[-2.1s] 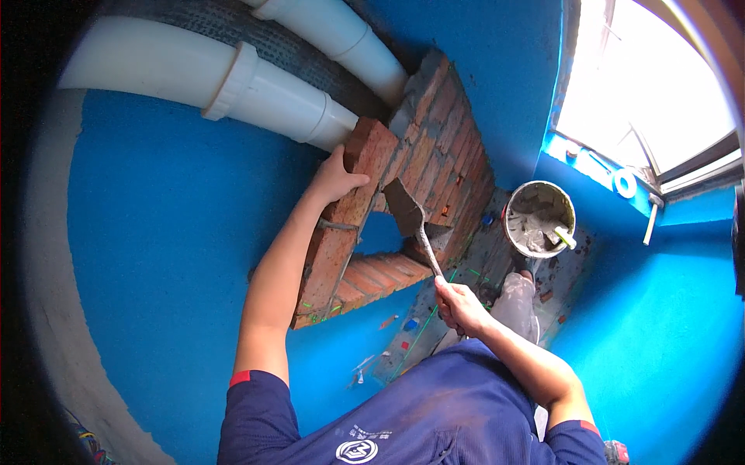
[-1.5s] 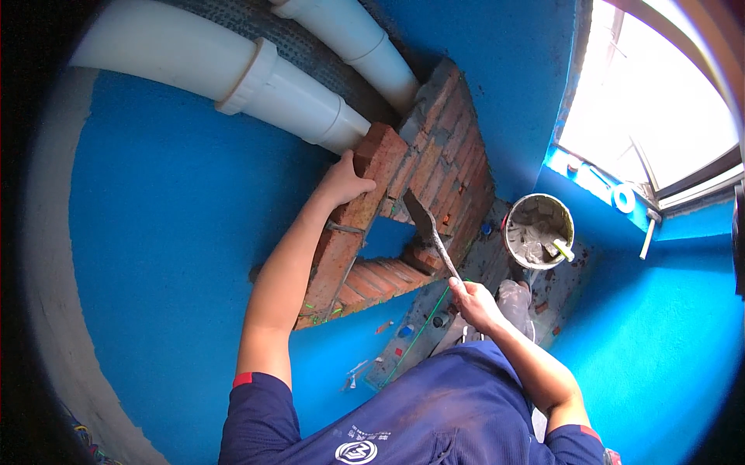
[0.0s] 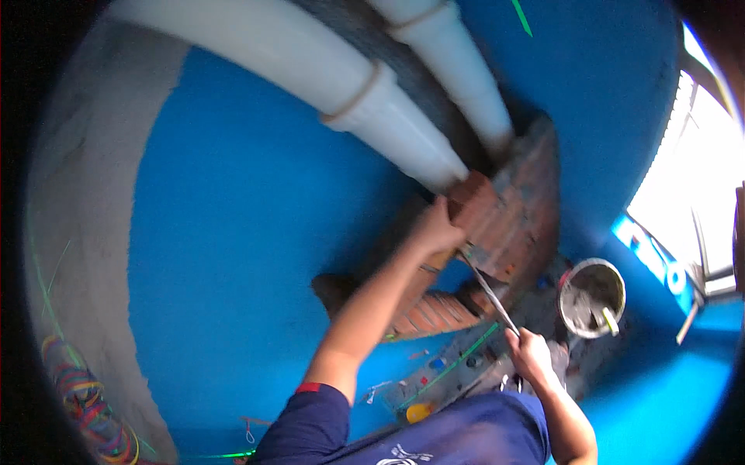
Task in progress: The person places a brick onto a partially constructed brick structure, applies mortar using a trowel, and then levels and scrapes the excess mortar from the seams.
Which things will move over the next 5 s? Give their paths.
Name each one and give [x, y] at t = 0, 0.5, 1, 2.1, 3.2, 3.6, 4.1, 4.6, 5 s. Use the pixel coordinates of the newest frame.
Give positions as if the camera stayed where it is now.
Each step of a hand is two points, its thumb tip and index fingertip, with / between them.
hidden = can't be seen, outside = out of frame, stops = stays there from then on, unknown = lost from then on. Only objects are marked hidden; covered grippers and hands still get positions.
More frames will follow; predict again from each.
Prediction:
metal bricklaying trowel: [489, 293] [494, 294] [490, 293] [496, 298] [498, 285] [468, 306] [446, 338] [591, 316] [575, 297]
left hand: [457, 228]/[446, 201] [461, 234]/[449, 215] [456, 235]/[445, 216] [450, 234]/[441, 213] [449, 233]/[440, 210] [451, 231]/[445, 209] [449, 229]/[439, 207] [443, 229]/[425, 207] [385, 262]/[372, 247]
right hand: [508, 332]/[518, 345] [519, 332]/[531, 344] [513, 332]/[527, 340] [517, 332]/[530, 341] [510, 326]/[516, 341] [476, 351]/[485, 365] [466, 379]/[475, 395] [579, 371]/[575, 380] [575, 336]/[573, 349]

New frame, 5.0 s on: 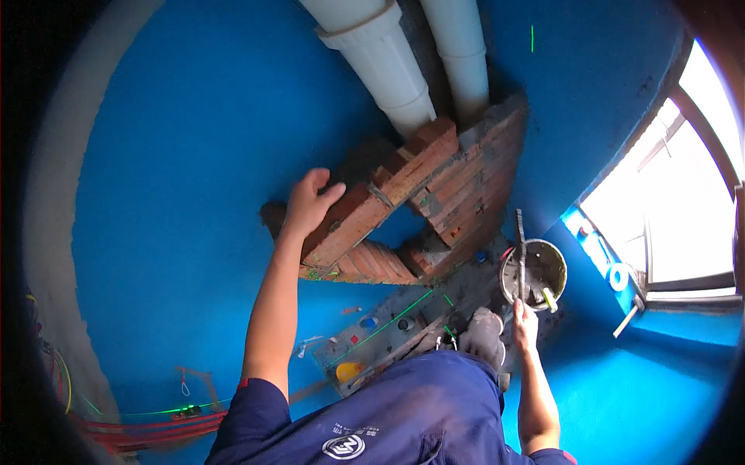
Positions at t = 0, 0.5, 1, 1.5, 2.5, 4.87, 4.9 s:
metal bricklaying trowel: [521, 263] [439, 262] [432, 234] [436, 236] [491, 249] [374, 169] [370, 168]
left hand: [341, 187]/[328, 172] [349, 224]/[339, 207] [347, 227]/[334, 210] [349, 230]/[333, 212] [385, 179]/[365, 158] [358, 254]/[361, 256] [359, 253]/[362, 255]
right hand: [518, 300]/[514, 314] [476, 291]/[495, 295] [481, 238]/[496, 231] [483, 240]/[499, 235] [521, 277]/[535, 284] [431, 184]/[458, 204] [426, 178]/[452, 199]

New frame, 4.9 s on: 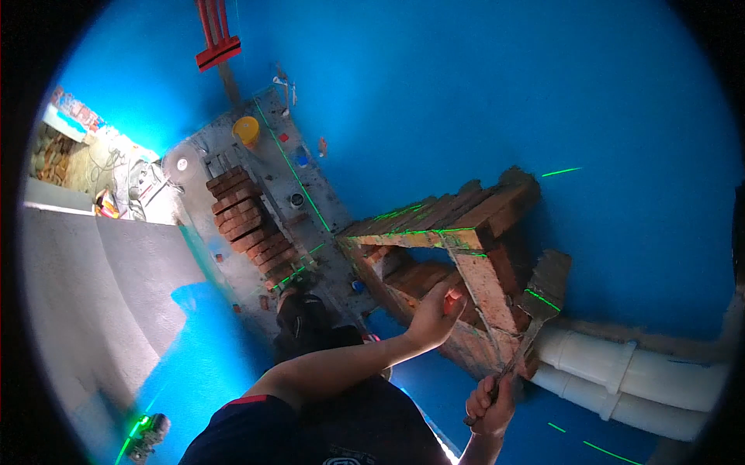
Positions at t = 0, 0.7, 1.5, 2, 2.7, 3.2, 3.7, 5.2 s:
metal bricklaying trowel: [532, 329] [547, 316] [488, 191] [465, 198] [473, 201] [553, 289] [538, 286] [536, 284]
left hand: [463, 298]/[457, 295] [448, 239]/[451, 228] [451, 235]/[445, 250] [455, 238]/[442, 256] [458, 241]/[441, 255] [487, 241]/[473, 229] [485, 241]/[468, 230] [485, 241]/[467, 232]
right hand: [513, 381]/[491, 393] [534, 368]/[510, 380] [529, 241]/[524, 219] [512, 227]/[505, 212] [520, 244]/[514, 225] [564, 329]/[563, 312] [552, 306]/[546, 298] [550, 303]/[543, 294]

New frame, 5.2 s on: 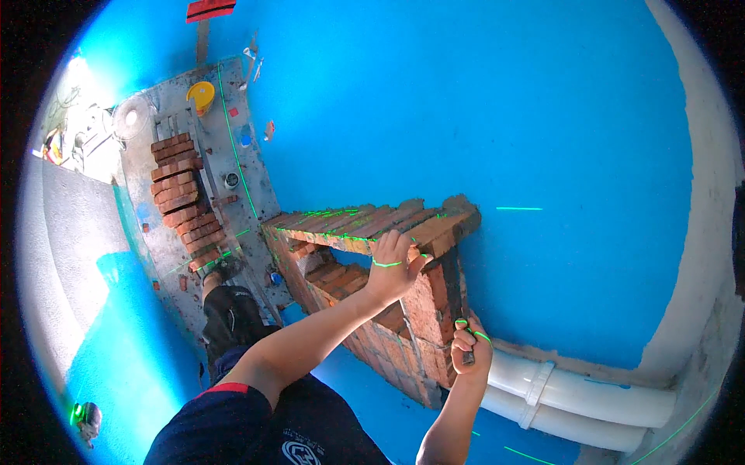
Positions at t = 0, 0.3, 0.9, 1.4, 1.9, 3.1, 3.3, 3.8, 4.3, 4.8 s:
metal bricklaying trowel: [463, 302] [465, 303] [501, 316] [411, 392] [400, 375] [411, 357] [410, 346] [393, 305] [418, 317] [349, 248]
left hand: [425, 258]/[410, 248] [424, 257]/[411, 244] [417, 328]/[417, 311] [386, 305]/[375, 304] [395, 297]/[372, 299] [284, 287]/[268, 290] [253, 276]/[235, 286] [238, 257]/[227, 269] [207, 257]/[202, 275] [208, 255]/[199, 273]
right hand: [476, 321]/[470, 312] [476, 323]/[471, 310] [492, 363]/[499, 345] [409, 414]/[415, 423] [411, 398]/[417, 395] [423, 387]/[430, 387] [421, 376]/[430, 378] [404, 345]/[414, 349] [426, 355]/[434, 357] [330, 281]/[327, 297]

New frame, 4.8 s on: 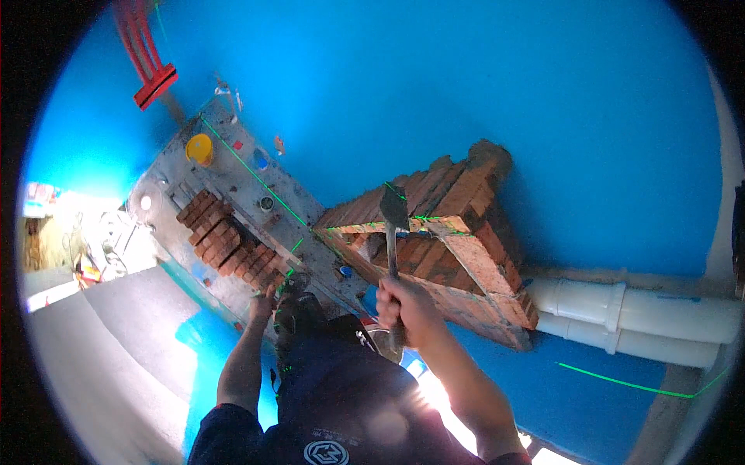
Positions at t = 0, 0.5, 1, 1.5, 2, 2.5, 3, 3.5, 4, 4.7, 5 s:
metal bricklaying trowel: [391, 242] [423, 211] [448, 186] [452, 183] [457, 200] [404, 204] [391, 221] [397, 200] [389, 289] [415, 292] [428, 327]
left hand: [273, 286]/[271, 305] [261, 289]/[263, 309] [257, 289]/[262, 308] [260, 286]/[264, 306] [260, 282]/[263, 301] [253, 289]/[256, 310] [253, 292]/[257, 312] [240, 297]/[245, 317] [250, 276]/[251, 296] [265, 271]/[258, 291] [269, 270]/[259, 285]
right hand: [385, 279]/[387, 294] [412, 215]/[410, 225] [437, 189]/[433, 195] [439, 182]/[437, 181] [444, 197]/[438, 208] [380, 239]/[376, 250] [367, 235]/[363, 246] [375, 210]/[368, 220] [383, 328]/[390, 330] [401, 330]/[408, 332] [410, 356]/[411, 362]

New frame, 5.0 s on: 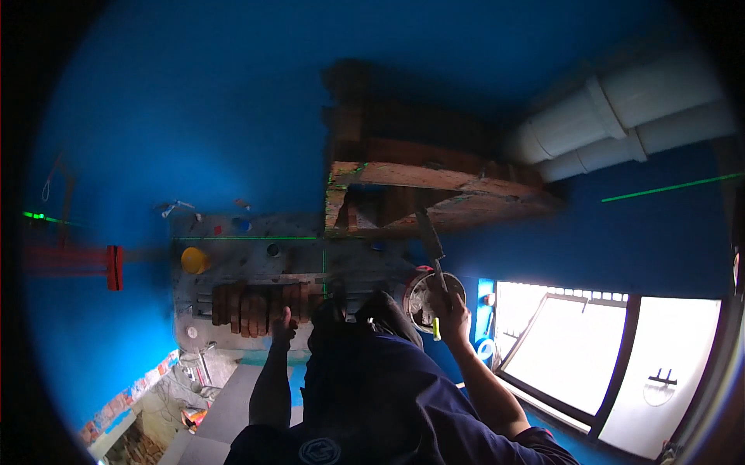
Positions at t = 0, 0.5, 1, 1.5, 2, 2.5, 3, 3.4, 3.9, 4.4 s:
metal bricklaying trowel: [435, 258] [449, 323] [442, 338] [458, 321] [462, 316] [456, 324] [454, 322] [463, 305] [460, 314] [439, 320]
red clay brick: hidden hidden hidden hidden [317, 311] [317, 311] [308, 309] [277, 326] [261, 322] [312, 311]
left hand: [289, 307]/[292, 324] [286, 297]/[284, 305] [301, 298]/[299, 294] [299, 356]/[294, 362] [315, 338]/[312, 337] [307, 289]/[301, 285] [306, 312]/[297, 305] [241, 337]/[226, 306] [233, 314]/[260, 283] [307, 289]/[309, 285]
right hand: [437, 297]/[444, 300] [444, 351]/[446, 359] [435, 361]/[437, 372] [465, 341]/[472, 345] [474, 328]/[481, 335] [457, 318]/[463, 327] [456, 317]/[463, 327] [477, 317]/[483, 328] [465, 326]/[469, 337] [440, 333]/[438, 348]

